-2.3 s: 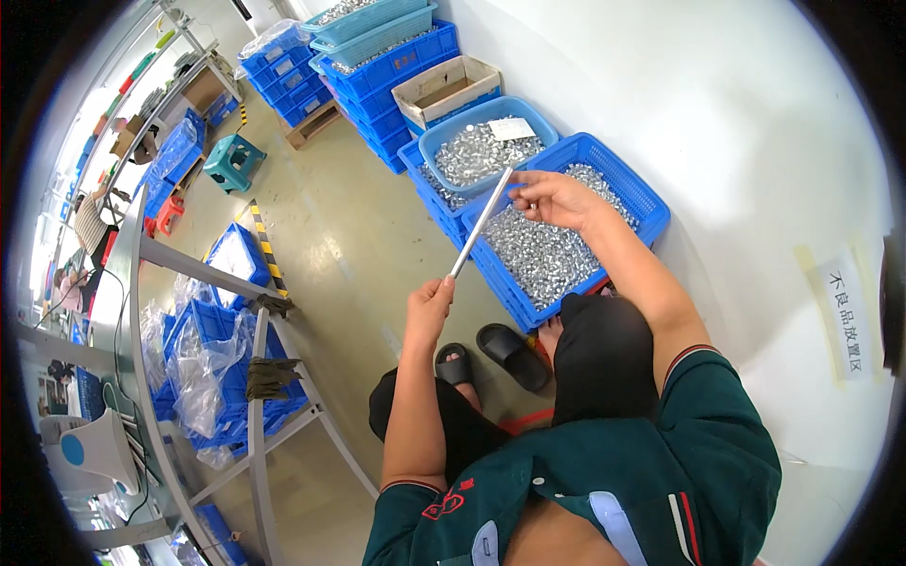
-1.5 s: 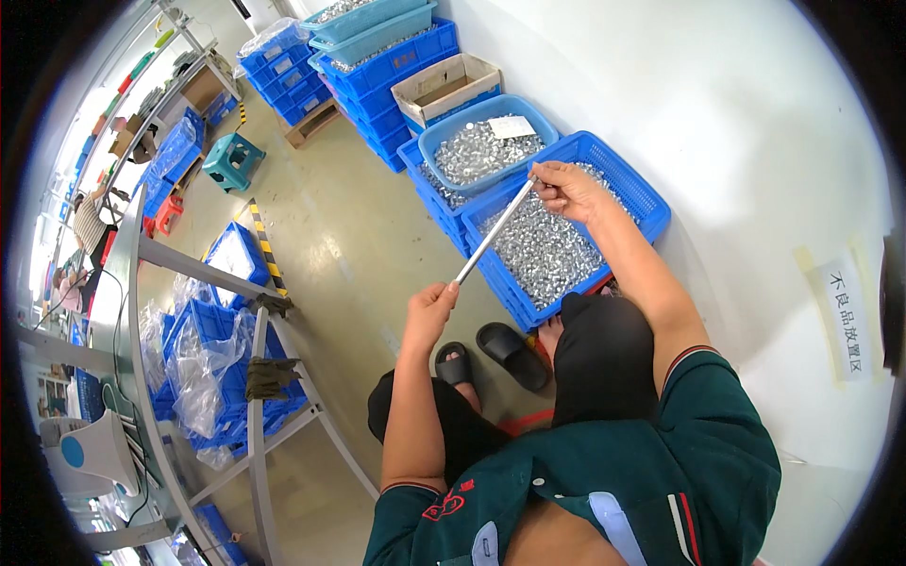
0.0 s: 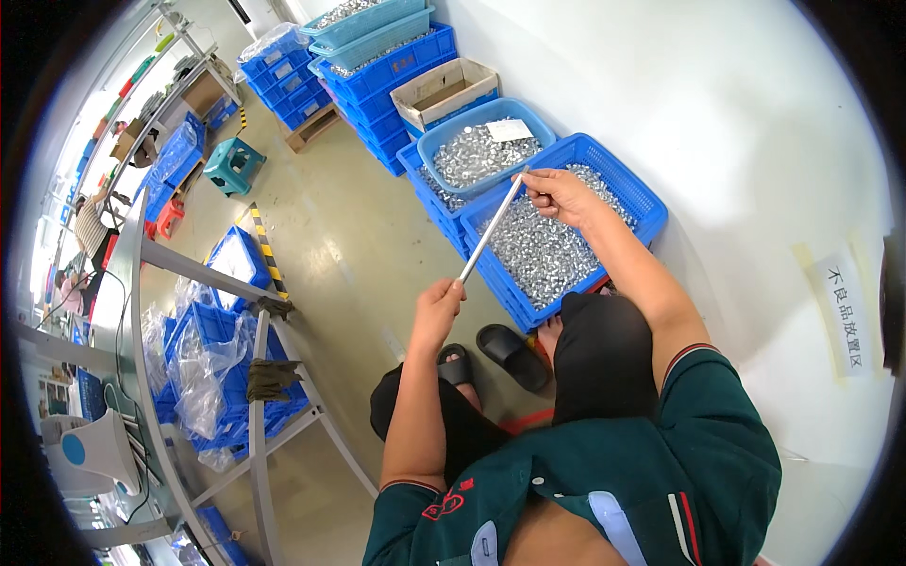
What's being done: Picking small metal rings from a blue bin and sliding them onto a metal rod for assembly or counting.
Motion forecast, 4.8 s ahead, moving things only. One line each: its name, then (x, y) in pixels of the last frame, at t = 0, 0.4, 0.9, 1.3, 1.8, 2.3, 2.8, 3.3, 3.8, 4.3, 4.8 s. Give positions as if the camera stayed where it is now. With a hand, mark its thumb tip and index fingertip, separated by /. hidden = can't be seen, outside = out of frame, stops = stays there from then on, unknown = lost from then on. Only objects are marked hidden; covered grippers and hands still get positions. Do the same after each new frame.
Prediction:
thin metal rod: (490, 229) (503, 203) (513, 242) (477, 227) (476, 213) (472, 210) (474, 224) (489, 256) (503, 274) (499, 285) (497, 272)
stack of small metal rings: (490, 229) (505, 199) (563, 180) hidden hidden hidden hidden hidden hidden hidden hidden
handful of small metal rings: hidden hidden hidden hidden (522, 248) (512, 253) (526, 249) (531, 231) (542, 236) (542, 245) (544, 246)
left hand: (458, 282)/(460, 299) (464, 232)/(485, 261) (473, 264)/(480, 284) (448, 260)/(459, 280) (448, 266)/(456, 279) (449, 269)/(458, 283) (451, 282)/(459, 295) (461, 304)/(467, 319) (475, 322)/(482, 334) (485, 325)/(490, 335) (486, 319)/(490, 328)
right hand: (526, 177)/(519, 184) (500, 252)/(488, 249) (564, 186)/(556, 179) (531, 210)/(532, 216) (508, 249)/(507, 224) (500, 259)/(500, 251) (519, 230)/(518, 236) (525, 213)/(514, 218) (530, 219)/(517, 226) (523, 236)/(521, 243) (535, 231)/(524, 237)

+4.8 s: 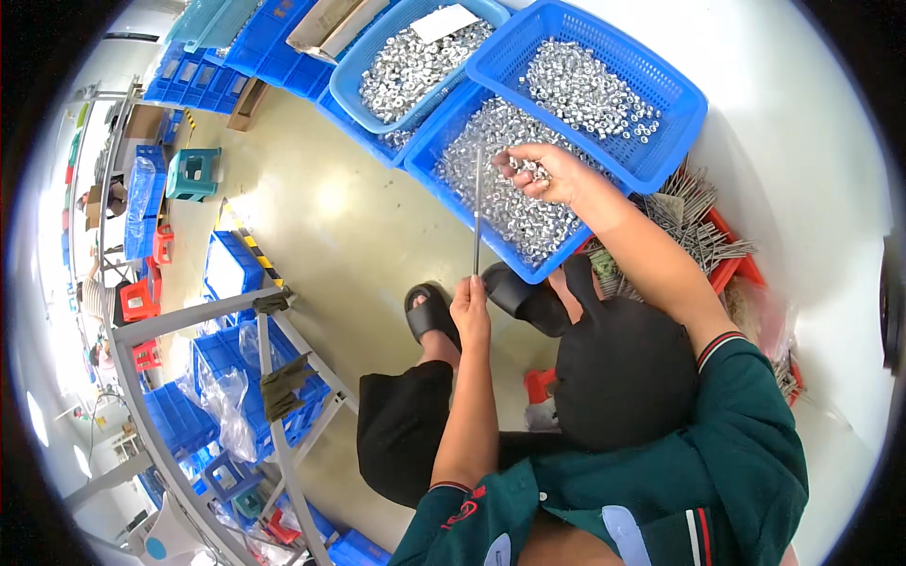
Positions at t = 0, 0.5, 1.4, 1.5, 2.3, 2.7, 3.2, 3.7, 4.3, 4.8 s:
right hand: (512, 151)/(499, 162) (511, 139)/(501, 150) (499, 148)/(490, 157) (492, 160)/(486, 167) (507, 150)/(503, 159) (510, 143)/(502, 155) (510, 136)/(504, 148) (499, 140)/(495, 157) (509, 124)/(491, 149) (501, 139)/(491, 152)

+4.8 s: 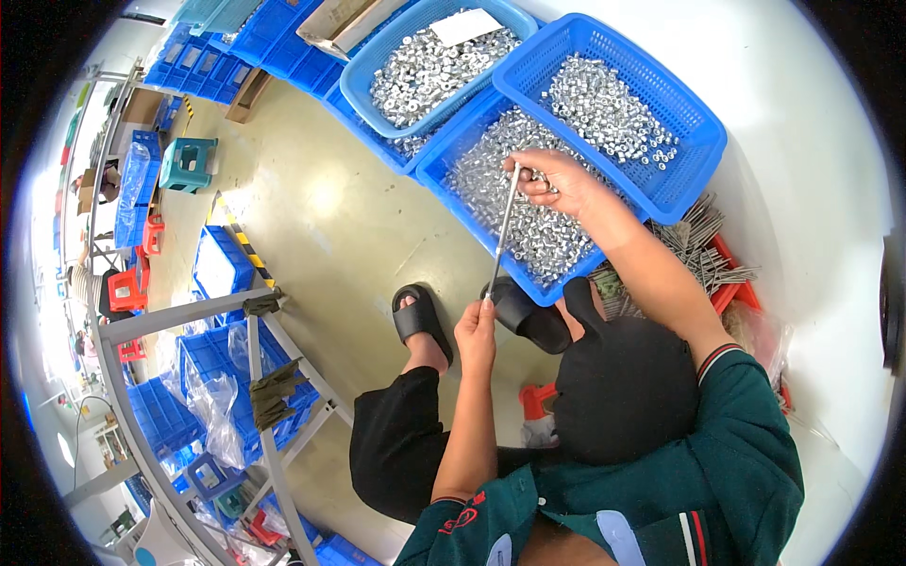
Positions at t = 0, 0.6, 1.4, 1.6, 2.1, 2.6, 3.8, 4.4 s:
right hand: (519, 154)/(508, 166) (516, 152)/(501, 165) (519, 147)/(494, 168) (518, 150)/(492, 171) (510, 162)/(492, 179) (519, 165)/(504, 172) (524, 148)/(509, 158) (516, 151)/(503, 162)

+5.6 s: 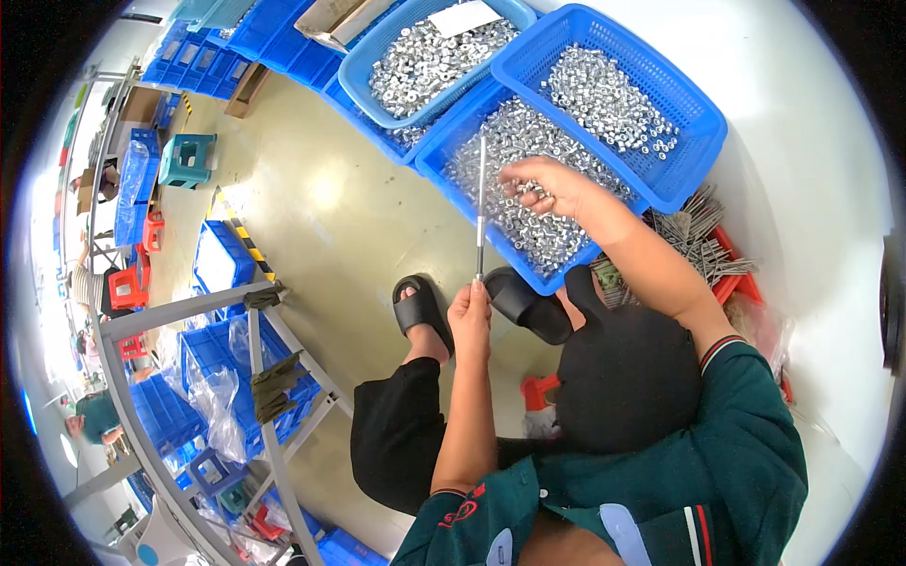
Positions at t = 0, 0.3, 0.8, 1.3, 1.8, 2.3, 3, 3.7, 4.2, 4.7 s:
thin metal rod: (481, 208) (487, 216) (493, 218) (490, 220) (508, 222) (493, 207) (496, 223) (498, 220) (495, 220) (483, 215)
handful of small metal rings: (531, 188) (533, 180) (541, 174) (528, 166) (546, 168) (539, 188) (539, 174) (544, 171) (535, 176) (533, 183)
right hand: (506, 171)/(503, 184) (517, 164)/(504, 170) (523, 150)/(509, 153) (515, 141)/(506, 148) (524, 146)/(521, 157) (525, 168)/(514, 174) (527, 147)/(514, 158) (524, 146)/(512, 154) (511, 149)/(503, 153) (517, 164)/(506, 173)

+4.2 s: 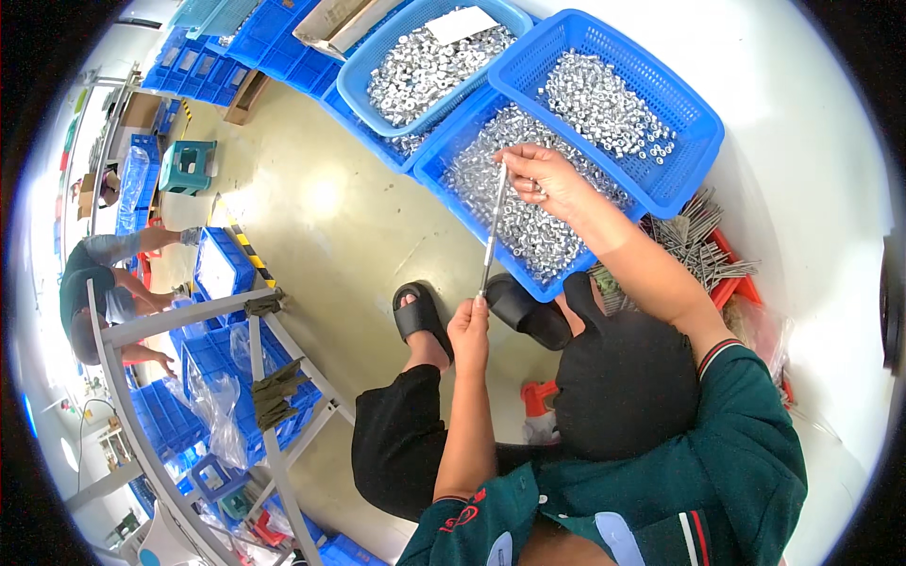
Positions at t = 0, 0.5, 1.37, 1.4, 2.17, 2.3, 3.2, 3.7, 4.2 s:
thin metal rod: (494, 228) (483, 223) (496, 229) (496, 228) (482, 213) (483, 213) (493, 230) (488, 233) (491, 217)
handful of small metal rings: (534, 184) (532, 191) (538, 179) (538, 179) (512, 237) (520, 220) (536, 185) (528, 182) (520, 228)
right hand: (509, 157)/(501, 161) (516, 172)/(505, 181) (520, 155)/(506, 162) (521, 153)/(505, 161) (484, 235)/(475, 240) (495, 203)/(488, 213) (517, 152)/(503, 161) (508, 157)/(495, 167) (491, 219)/(494, 224)

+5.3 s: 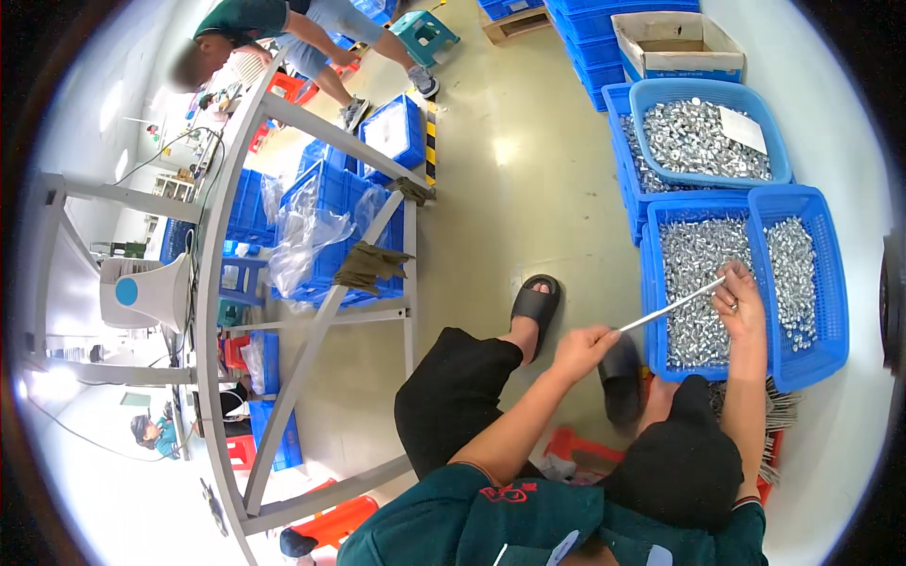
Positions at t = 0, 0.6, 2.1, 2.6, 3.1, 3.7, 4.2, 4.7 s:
thin metal rod: (672, 306) (662, 287) (663, 285) (659, 289) (660, 302) (661, 304) (662, 305) (655, 292)
handful of small metal rings: (731, 299) (706, 297) (692, 306) (715, 294) (728, 296) (725, 294) (723, 298) (713, 300)
right hand: (730, 269)/(729, 269) (704, 274)/(695, 272) (689, 276)/(679, 286) (717, 270)/(707, 267) (730, 266)/(724, 263) (731, 262)/(721, 261) (722, 260)/(714, 272) (712, 269)/(700, 267)

